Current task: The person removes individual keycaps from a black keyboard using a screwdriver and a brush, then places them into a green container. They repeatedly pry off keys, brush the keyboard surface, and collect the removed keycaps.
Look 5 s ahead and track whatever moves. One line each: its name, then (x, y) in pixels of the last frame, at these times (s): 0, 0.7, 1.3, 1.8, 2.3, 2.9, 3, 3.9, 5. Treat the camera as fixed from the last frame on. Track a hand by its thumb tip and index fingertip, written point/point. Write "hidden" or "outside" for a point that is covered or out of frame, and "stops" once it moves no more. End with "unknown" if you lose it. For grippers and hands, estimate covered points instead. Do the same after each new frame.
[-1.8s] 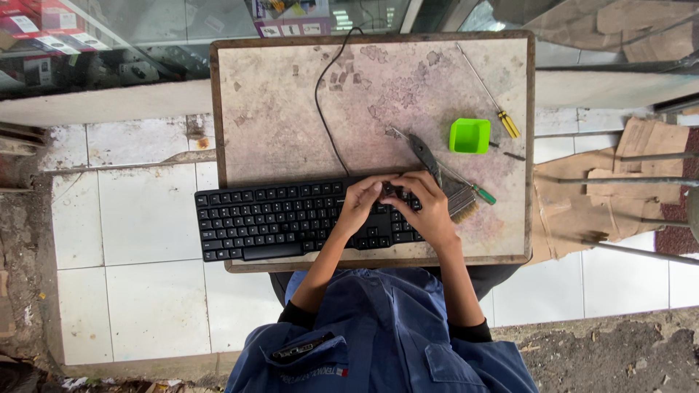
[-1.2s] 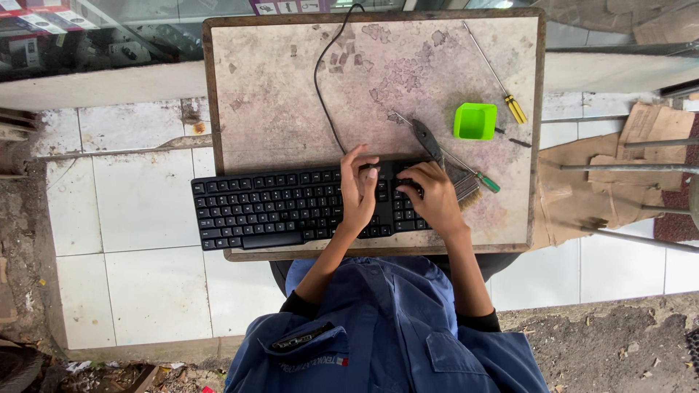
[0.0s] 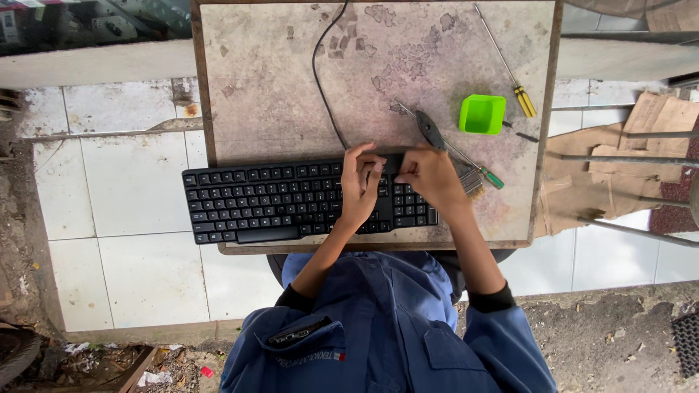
green-handled screwdriver: (457, 152) (457, 152) (457, 152) (457, 152) (454, 149) (491, 167) (499, 203) (476, 256) (441, 262)
left hand: (374, 163)/(371, 143) (379, 163)/(386, 154) (393, 205)/(398, 179) (393, 205)/(398, 182) (394, 208)/(398, 194) (399, 214)/(403, 201) (401, 215)/(404, 201) (416, 226)/(428, 206) (411, 210)/(419, 186)
right hand: (396, 181)/(404, 173) (449, 178)/(455, 170) (428, 214)/(417, 177) (430, 192)/(415, 177) (470, 163)/(473, 159) (507, 197)/(486, 193) (507, 216)/(478, 212) (477, 266)/(467, 243) (443, 275)/(435, 263)

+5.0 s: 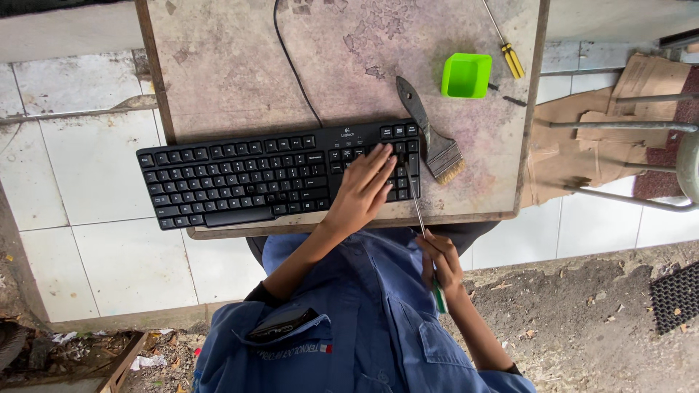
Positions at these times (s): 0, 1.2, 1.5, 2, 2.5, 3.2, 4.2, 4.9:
green-handled screwdriver: (424, 238) (406, 228) (418, 234) (434, 231) (411, 240) (421, 238) (413, 227) (403, 222)
left hand: (392, 185)/(399, 159) (390, 185)/(394, 174) (388, 184)/(392, 173) (391, 183)/(393, 171) (392, 181)/(393, 171) (389, 184)/(395, 171) (388, 184)/(400, 165) (384, 184)/(398, 163)
right hand: (425, 251)/(417, 239) (407, 245)/(401, 239) (428, 245)/(414, 241) (442, 239)/(433, 238) (415, 253)/(408, 242) (426, 260)/(419, 232) (415, 241)/(409, 222) (406, 239)/(403, 221)

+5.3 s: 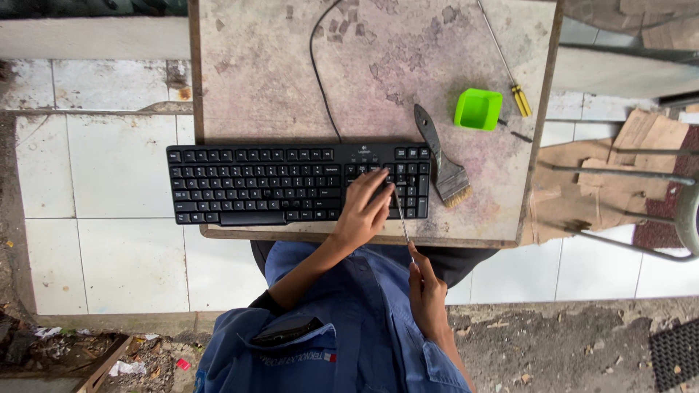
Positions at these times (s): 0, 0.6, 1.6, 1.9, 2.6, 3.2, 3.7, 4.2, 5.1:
green-handled screwdriver: (410, 247) (414, 249) (402, 257) (441, 261) (421, 247) (496, 255) (438, 252) (431, 253) (423, 252)
green plastic container: (477, 109) (477, 109) (477, 109) (477, 109) (477, 109) (487, 119) (479, 103) stops
left hand: (389, 200)/(395, 186) (388, 200)/(388, 193) (395, 196)/(401, 171) (397, 179)/(415, 179) (423, 177)/(402, 170) (515, 100)/(506, 95) (463, 118)/(462, 118) (408, 202)/(407, 170) (398, 196)/(401, 171)
right hand: (413, 267)/(410, 247) (419, 272)/(411, 247) (412, 275)/(400, 257) (458, 288)/(444, 266) (432, 268)/(422, 249) (492, 273)/(493, 255) (444, 277)/(439, 254) (440, 286)/(432, 261) (429, 276)/(424, 258)

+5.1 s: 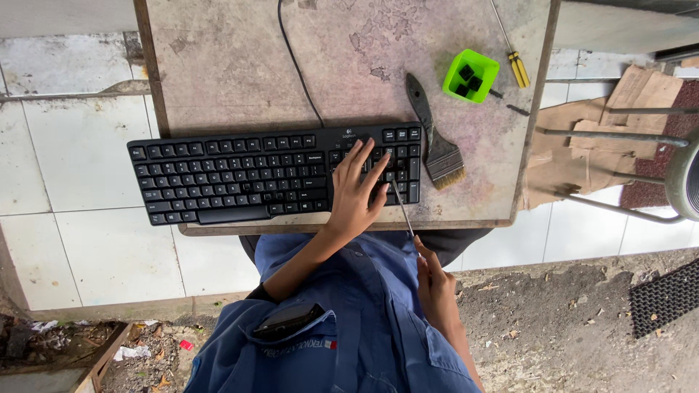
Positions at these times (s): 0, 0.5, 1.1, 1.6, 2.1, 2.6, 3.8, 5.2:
green-handled screwdriver: (414, 238) (410, 241) (411, 242) (403, 238) (409, 247) (403, 244) (414, 249) (426, 252)
left hand: (387, 184)/(389, 157) (386, 187)/(400, 171) (376, 186)/(378, 156) (375, 186)/(388, 174) (377, 194)/(382, 174) (379, 193)/(388, 182) (377, 194)/(397, 182) (399, 197)/(390, 165)
right hand: (421, 262)/(415, 243) (414, 262)/(409, 242) (422, 268)/(414, 246) (409, 257)/(404, 241) (423, 277)/(411, 255) (411, 263)/(406, 245) (427, 284)/(417, 264) (440, 278)/(430, 257)

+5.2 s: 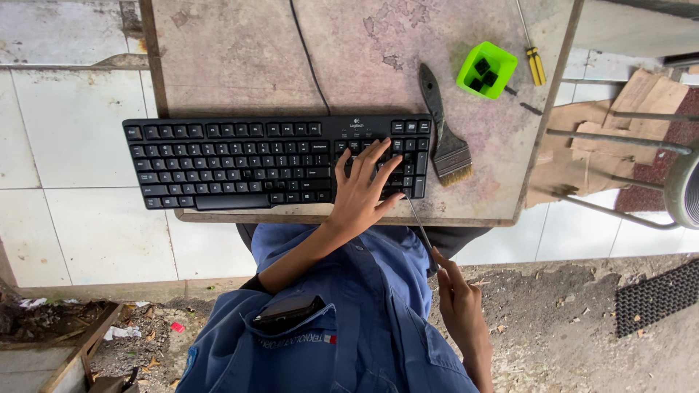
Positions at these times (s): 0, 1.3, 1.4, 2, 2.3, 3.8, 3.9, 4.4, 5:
green-handled screwdriver: (430, 249) (468, 255) (474, 242) (503, 188) (502, 187) (432, 120) stops
dark-handled paintbrush: (443, 128) (443, 128) (443, 128) (443, 128) (443, 128) (470, 149) (495, 176) (435, 174) (410, 177)
left hand: (405, 192)/(399, 158) (419, 185)/(418, 170) (424, 180)/(418, 169) (485, 82)/(480, 81) (506, 60)/(514, 49) (306, 146)/(310, 145) (306, 146)/(310, 145) (308, 144)/(310, 144) (323, 145)/(313, 143)
right hand: (442, 275)/(433, 254) (473, 266)/(464, 244) (477, 254)/(472, 233) (493, 197)/(498, 182) (489, 196)/(492, 181) (455, 167)/(469, 156) (472, 169)/(487, 166) (413, 176)/(412, 174) (390, 185)/(390, 181)

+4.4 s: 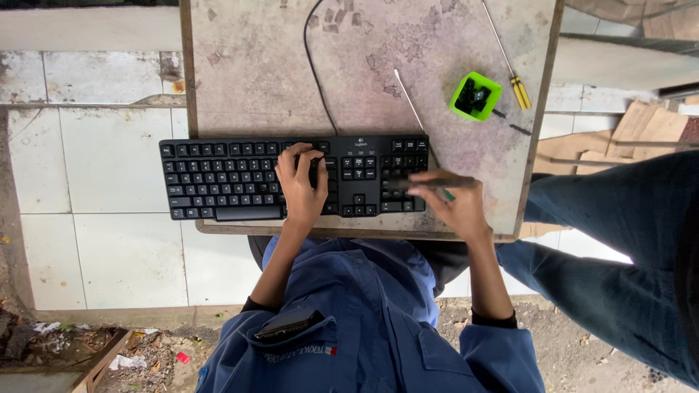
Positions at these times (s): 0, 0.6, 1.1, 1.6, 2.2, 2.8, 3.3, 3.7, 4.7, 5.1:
dark-handled paintbrush: (431, 182) (410, 185) (423, 183) (438, 182) (410, 198) (427, 174) (406, 203) (423, 201) (407, 205) (405, 207)
right hand: (412, 184)/(411, 182) (391, 192)/(392, 189) (410, 193)/(408, 185) (414, 182)/(411, 170) (392, 202)/(393, 201) (406, 171)/(410, 169) (395, 180)/(398, 182) (410, 194)/(408, 198) (396, 195)/(399, 202) (391, 189)/(399, 195)

